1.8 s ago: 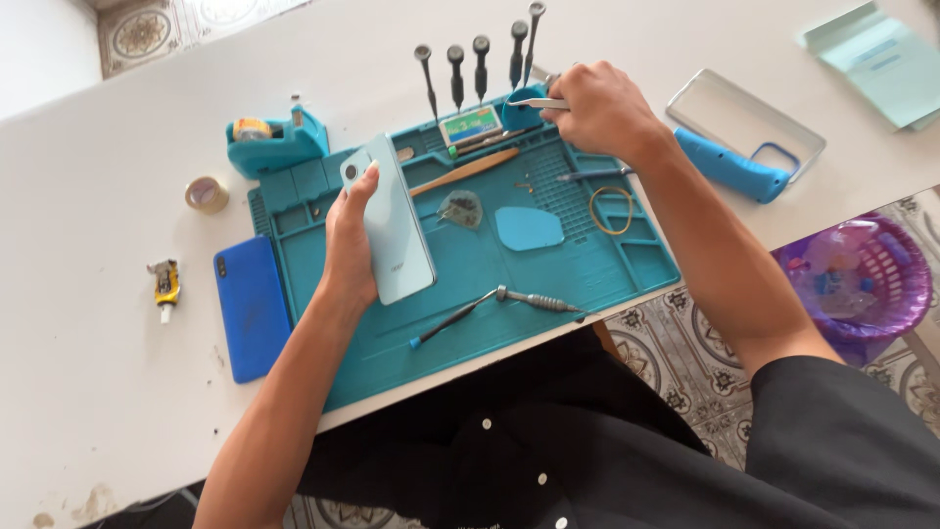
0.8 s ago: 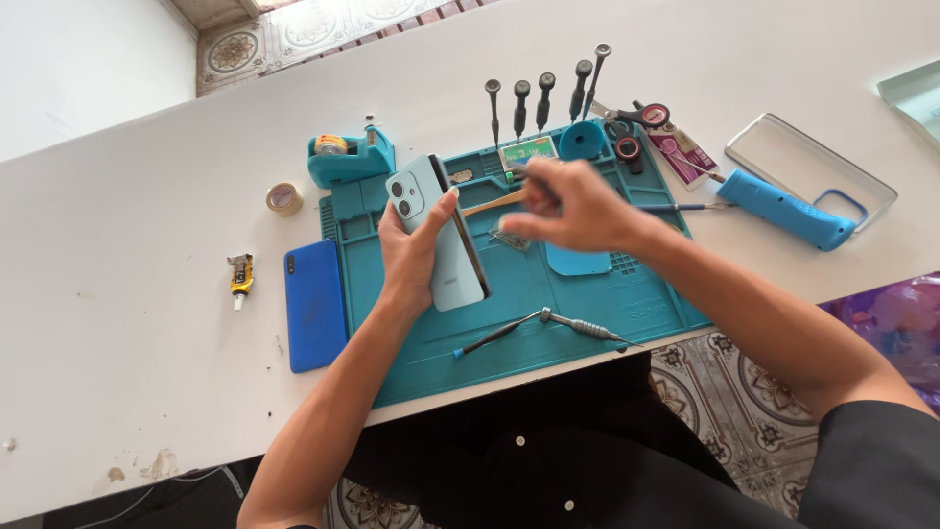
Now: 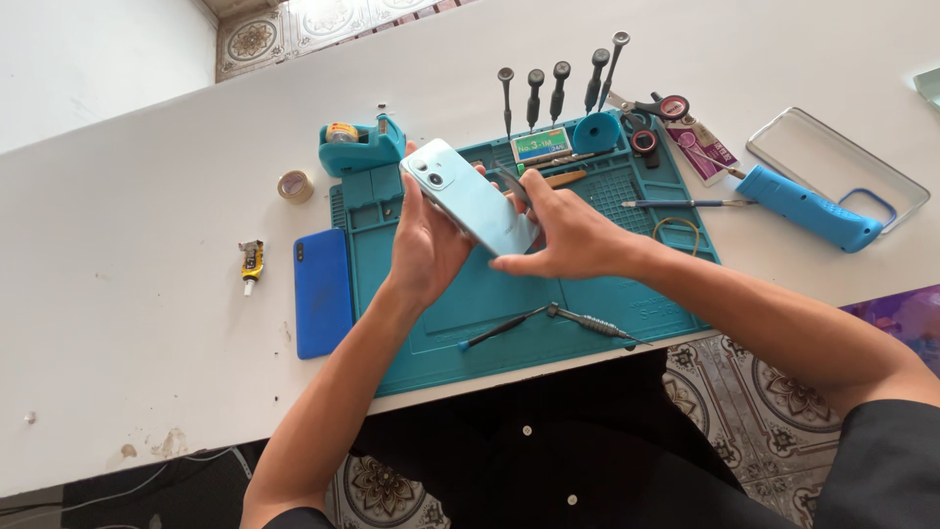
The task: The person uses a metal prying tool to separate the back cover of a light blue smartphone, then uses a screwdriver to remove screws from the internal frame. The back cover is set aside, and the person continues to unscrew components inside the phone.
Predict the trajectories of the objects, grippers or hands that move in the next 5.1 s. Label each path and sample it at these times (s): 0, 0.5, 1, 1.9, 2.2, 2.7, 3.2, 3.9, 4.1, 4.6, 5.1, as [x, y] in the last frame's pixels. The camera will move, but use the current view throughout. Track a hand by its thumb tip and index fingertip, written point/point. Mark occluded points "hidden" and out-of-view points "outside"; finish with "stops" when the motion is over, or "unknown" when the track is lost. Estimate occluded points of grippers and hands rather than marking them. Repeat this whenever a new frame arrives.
smartphone body: [467, 209] [411, 194] [355, 183] [337, 182] [340, 183] [343, 183] [359, 184] [370, 185] [387, 189] [400, 199] [402, 199]
light blue phone back cover: [470, 201] [504, 151] [469, 307] [454, 243] [451, 233] [431, 239] [462, 215] stops
metal tweezers: [513, 185] [558, 132] [483, 266] [481, 224] [494, 209] [491, 228] [492, 230] [526, 166] [529, 188] [538, 204] [538, 204]
wooden toothbrush: [555, 181] [555, 181] [555, 181] [555, 181] [555, 181] [555, 181] [512, 239] [548, 182] [542, 188] [552, 193] [552, 193]
silver precision screwdriver: [593, 323] [593, 323] [593, 323] [593, 323] [593, 323] [593, 323] [593, 323] [593, 323] [593, 323] [551, 299] [523, 304]
left hand: [398, 174]/[423, 139] [346, 173]/[420, 154] [274, 171]/[343, 134] [259, 172]/[323, 137] [264, 171]/[330, 135] [268, 171]/[332, 137] [289, 164]/[347, 136] [297, 158]/[377, 141] [319, 161]/[402, 136] [336, 159]/[416, 147] [339, 158]/[415, 149]
right hand: [500, 271]/[524, 210] [524, 201]/[560, 154] [532, 327]/[508, 270] [504, 263]/[467, 200] [504, 258]/[518, 217] [508, 254]/[510, 232] [517, 251]/[494, 223] [527, 199]/[559, 172] [528, 213]/[544, 166] [552, 311]/[569, 297] [521, 326]/[518, 313]

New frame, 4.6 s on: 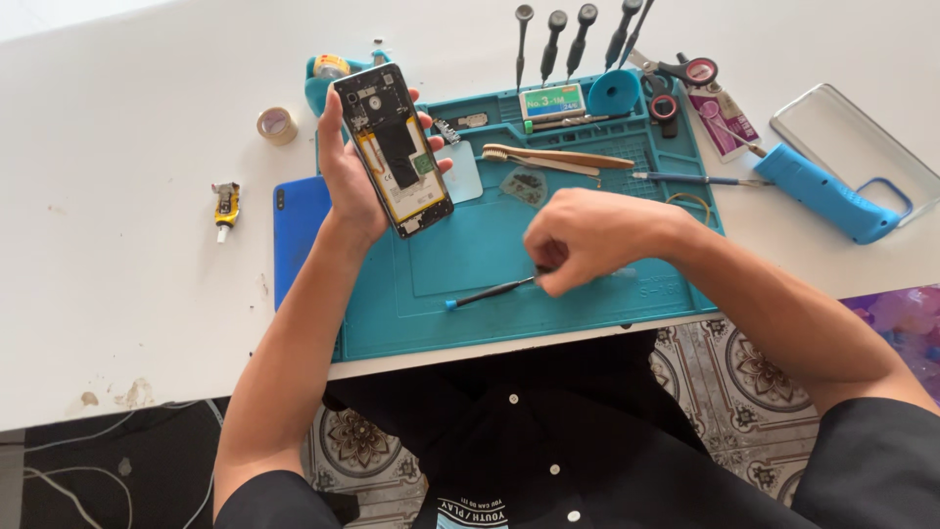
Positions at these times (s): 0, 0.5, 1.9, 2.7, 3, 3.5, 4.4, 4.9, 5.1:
smartphone body: [392, 150] [394, 150] [410, 164] stops
silver precision screwdriver: [549, 270] [517, 272] [538, 214] [515, 204] [509, 207] stops
black screwdriver with blue cap: [489, 292] [484, 296] [555, 147] stops
left hand: [324, 98]/[413, 92] [327, 96]/[411, 95] [370, 108]/[416, 70] [374, 111]/[412, 73] [387, 118]/[401, 75] [410, 128]/[402, 71] stops
right hand: [546, 282]/[564, 269] [512, 295]/[509, 281] [527, 230]/[555, 223] [500, 217]/[508, 203] [495, 220]/[505, 207] [487, 227]/[501, 213] [495, 231]/[498, 176] [498, 229]/[499, 172] [501, 234]/[499, 167]

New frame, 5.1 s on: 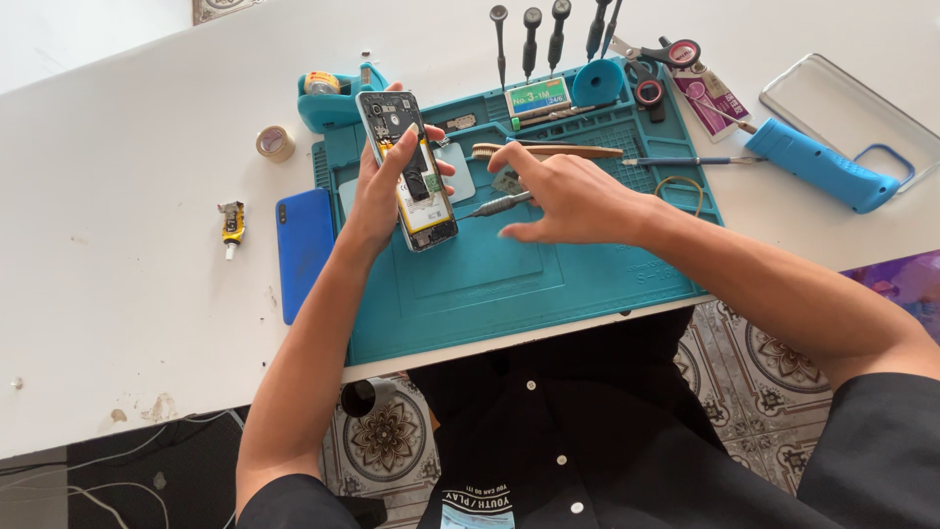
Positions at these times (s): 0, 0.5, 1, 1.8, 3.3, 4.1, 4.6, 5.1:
left hand: [407, 133]/[393, 84] [409, 132]/[393, 83] [410, 132]/[397, 86] [411, 133]/[398, 86] [396, 128]/[424, 98] [359, 127]/[379, 74] [362, 132]/[374, 83] [379, 128]/[369, 88]
right hand: [500, 231]/[493, 166] [503, 216]/[517, 196] [496, 219]/[506, 199] [495, 220]/[508, 202] [508, 227]/[525, 213] [497, 222]/[511, 202] [490, 221]/[510, 203] [492, 224]/[502, 208]

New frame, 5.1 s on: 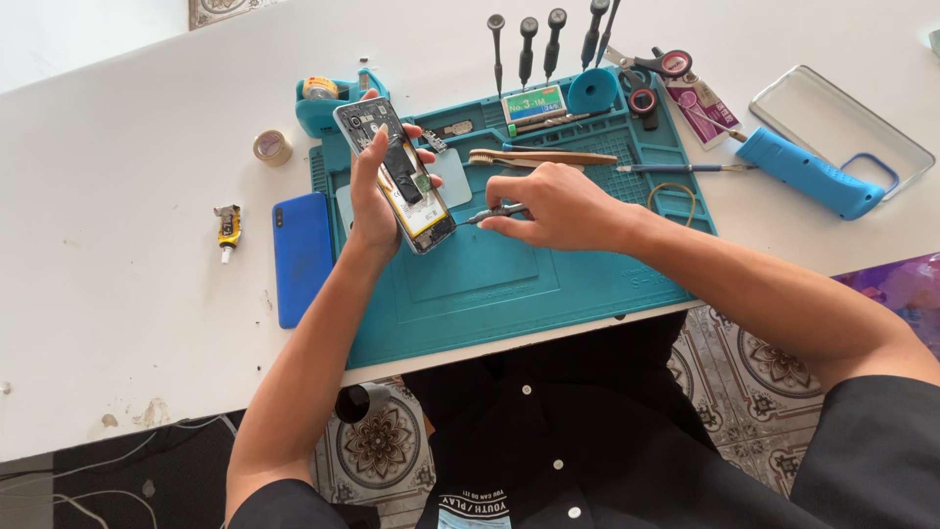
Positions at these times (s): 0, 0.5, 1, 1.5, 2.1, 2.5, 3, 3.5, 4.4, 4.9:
left hand: [377, 134]/[367, 94] [377, 133]/[368, 93] [377, 133]/[368, 93] [377, 133]/[369, 95] [377, 132]/[371, 92] [379, 132]/[369, 94] [379, 131]/[370, 94] [378, 136]/[377, 105] [379, 130]/[397, 113] [379, 128]/[407, 122]
right hand: [488, 229]/[498, 214] [487, 221]/[491, 194] [491, 229]/[491, 182] [495, 228]/[492, 176] [498, 241]/[487, 177] [498, 229]/[489, 174] [503, 226]/[490, 177] [496, 221]/[496, 206] stops

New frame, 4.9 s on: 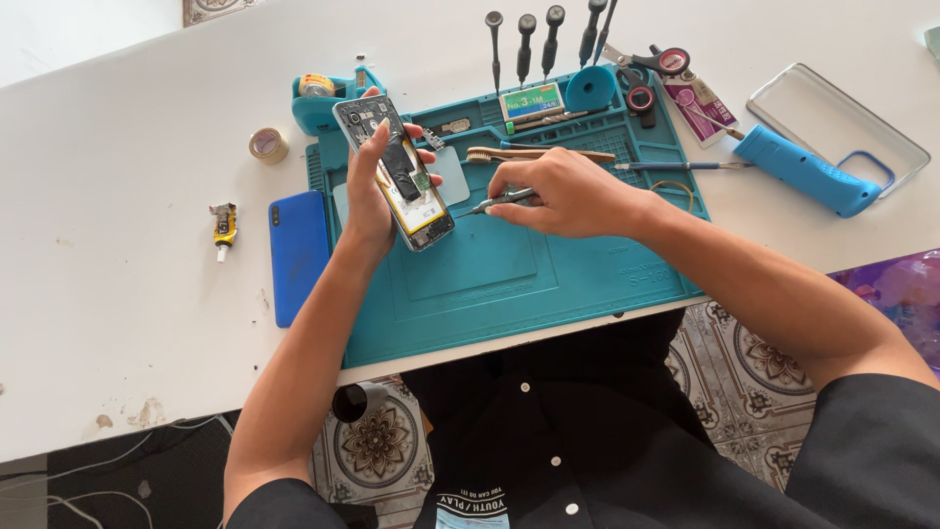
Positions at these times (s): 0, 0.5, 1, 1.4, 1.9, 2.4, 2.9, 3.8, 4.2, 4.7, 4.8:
smartphone body: [394, 172] [394, 173] [394, 173] [395, 174] [394, 173] [394, 173] [395, 173] [395, 173] [396, 173] [408, 181] [409, 183]
silver precision screwdriver: [501, 198] [500, 204] [499, 205] [500, 204] [499, 205] [501, 206] [501, 204] [501, 204] [505, 196] [492, 219] [493, 221]
left hand: [376, 125]/[404, 120] [376, 126]/[394, 108] [378, 129]/[372, 93] [378, 128]/[370, 91] [377, 125]/[406, 123] [377, 126]/[403, 118] [380, 128]/[373, 92] [380, 129]/[373, 93] [381, 129]/[371, 92] [387, 140]/[379, 101] [387, 141]/[380, 102]
right hand: [495, 217]/[496, 200] [491, 221]/[494, 206] [491, 222]/[492, 207] [491, 221]/[494, 208] [491, 223]/[490, 207] [493, 223]/[491, 208] [493, 222]/[491, 205] [493, 220]/[491, 206] [493, 211]/[496, 198] [487, 236]/[480, 222] [491, 237]/[480, 224]

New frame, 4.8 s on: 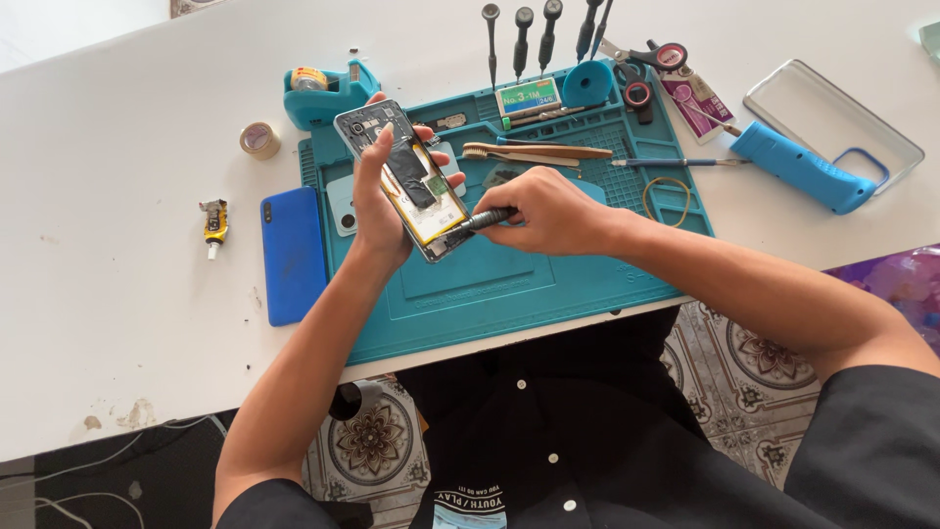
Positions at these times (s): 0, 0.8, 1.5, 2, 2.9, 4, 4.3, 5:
silver precision screwdriver: [489, 217] [495, 210] [495, 202] [494, 203] [492, 205] [494, 202] [507, 185] [495, 197]
left hand: [381, 136]/[374, 97] [393, 136]/[382, 87] [377, 127]/[365, 77] stops
right hand: [487, 234]/[476, 221] [493, 232]/[487, 219] [489, 216]/[488, 204] [482, 216]/[473, 201] [485, 233]/[483, 170] [487, 220]/[481, 187] [495, 203]/[494, 189] [486, 217]/[484, 199]

